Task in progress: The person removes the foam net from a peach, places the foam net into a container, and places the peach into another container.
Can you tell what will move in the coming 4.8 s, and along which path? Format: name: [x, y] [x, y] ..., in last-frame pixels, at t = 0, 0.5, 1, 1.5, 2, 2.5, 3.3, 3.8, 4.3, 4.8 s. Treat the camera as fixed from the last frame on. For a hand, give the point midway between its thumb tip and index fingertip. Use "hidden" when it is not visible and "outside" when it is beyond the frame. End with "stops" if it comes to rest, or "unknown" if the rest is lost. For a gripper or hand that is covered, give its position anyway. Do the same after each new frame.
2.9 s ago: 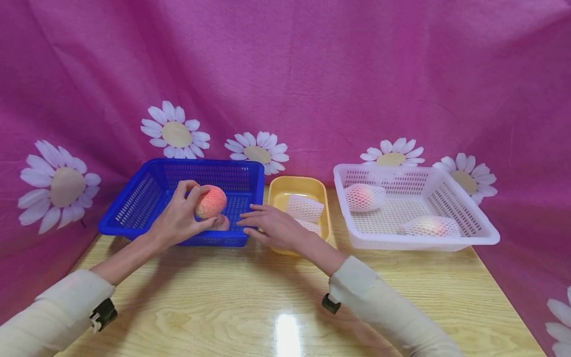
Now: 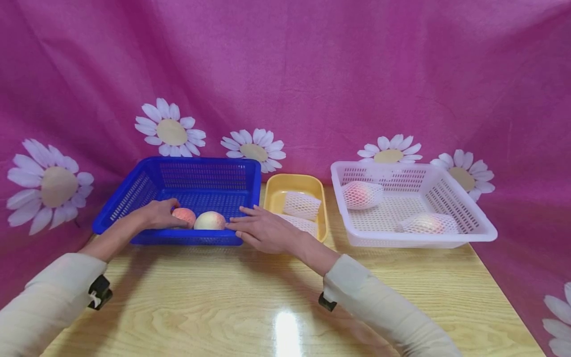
left hand: [194, 216] [191, 218] [194, 211] [199, 196] [212, 194] [229, 195] [264, 195] [280, 196] [295, 202] [310, 212]

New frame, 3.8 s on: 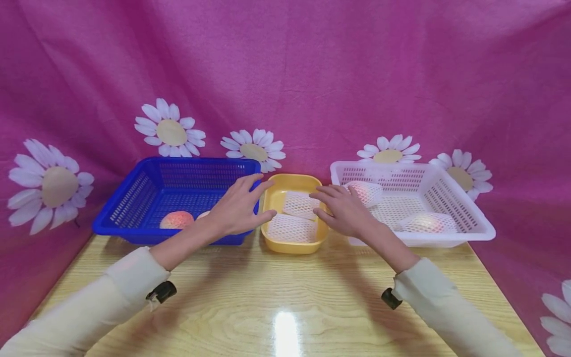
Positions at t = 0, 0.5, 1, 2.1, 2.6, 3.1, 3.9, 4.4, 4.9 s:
left hand: [280, 196] [295, 201] [310, 212] [334, 219] [348, 222] [357, 226] [367, 231] stops
right hand: [314, 202] [324, 202] [340, 202] [357, 202] [367, 202] [377, 202] [396, 208] [403, 216] [411, 222]

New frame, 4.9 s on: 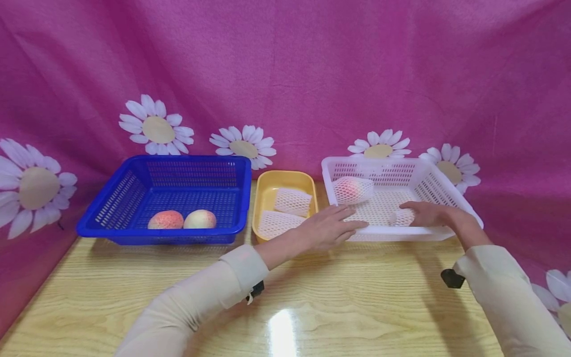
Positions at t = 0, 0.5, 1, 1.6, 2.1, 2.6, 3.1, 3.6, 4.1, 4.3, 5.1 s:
pale peach in white foam net: [410, 216] [409, 216] [407, 213] [401, 203] [390, 197] [381, 193] [371, 192] [366, 194] [360, 196] [358, 198] [341, 215]
left hand: [361, 226] [361, 227] [361, 227] [361, 227] [361, 227] [361, 228] [362, 227] [360, 226] [344, 224] [338, 224] [315, 226]
right hand: [402, 217] [403, 216] [401, 213] [394, 203] [383, 198] [374, 195] [365, 193] [360, 194] [354, 195] [352, 196] [337, 211]

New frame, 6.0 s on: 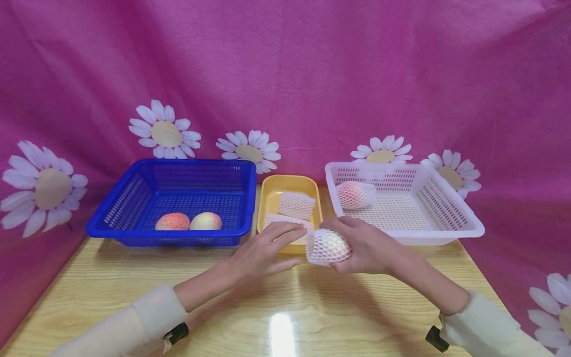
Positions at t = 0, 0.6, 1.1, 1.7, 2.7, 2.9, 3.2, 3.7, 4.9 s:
pale peach in white foam net: [331, 247] [321, 259] [315, 265] [310, 273] [306, 280] [307, 281] [308, 282] [310, 284] [314, 290]
left hand: [306, 244] [303, 257] [301, 260] [297, 266] [295, 272] stops
right hand: [327, 246] [319, 256] [315, 262] [311, 269] [305, 275] [306, 277] [306, 279] [310, 279] [317, 285]

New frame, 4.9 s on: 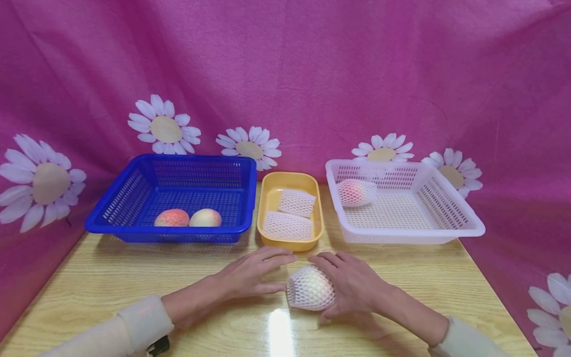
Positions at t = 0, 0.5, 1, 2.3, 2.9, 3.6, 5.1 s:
left hand: [294, 270] [292, 270] [281, 268] [245, 268] [236, 271] [243, 272] [274, 272]
right hand: [316, 284] [322, 280] [333, 277] [354, 277] [361, 281] [356, 280] [325, 281]

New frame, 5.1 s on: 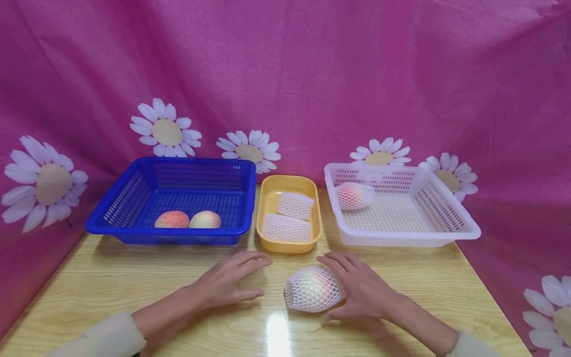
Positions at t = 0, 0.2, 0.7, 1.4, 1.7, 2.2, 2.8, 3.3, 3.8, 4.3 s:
pale peach in white foam net: [315, 289] [315, 289] [312, 290] [308, 286] [310, 278] [311, 266] [311, 258] [311, 251] [309, 251] [304, 250]
left hand: [272, 273] [277, 276] [289, 281] [295, 279] [295, 273] [292, 266] [293, 260] [290, 250] stops
right hand: [323, 283] [318, 284] [313, 286] [310, 282] [312, 274] [314, 262] [314, 252] [314, 248] [311, 247] [306, 246]

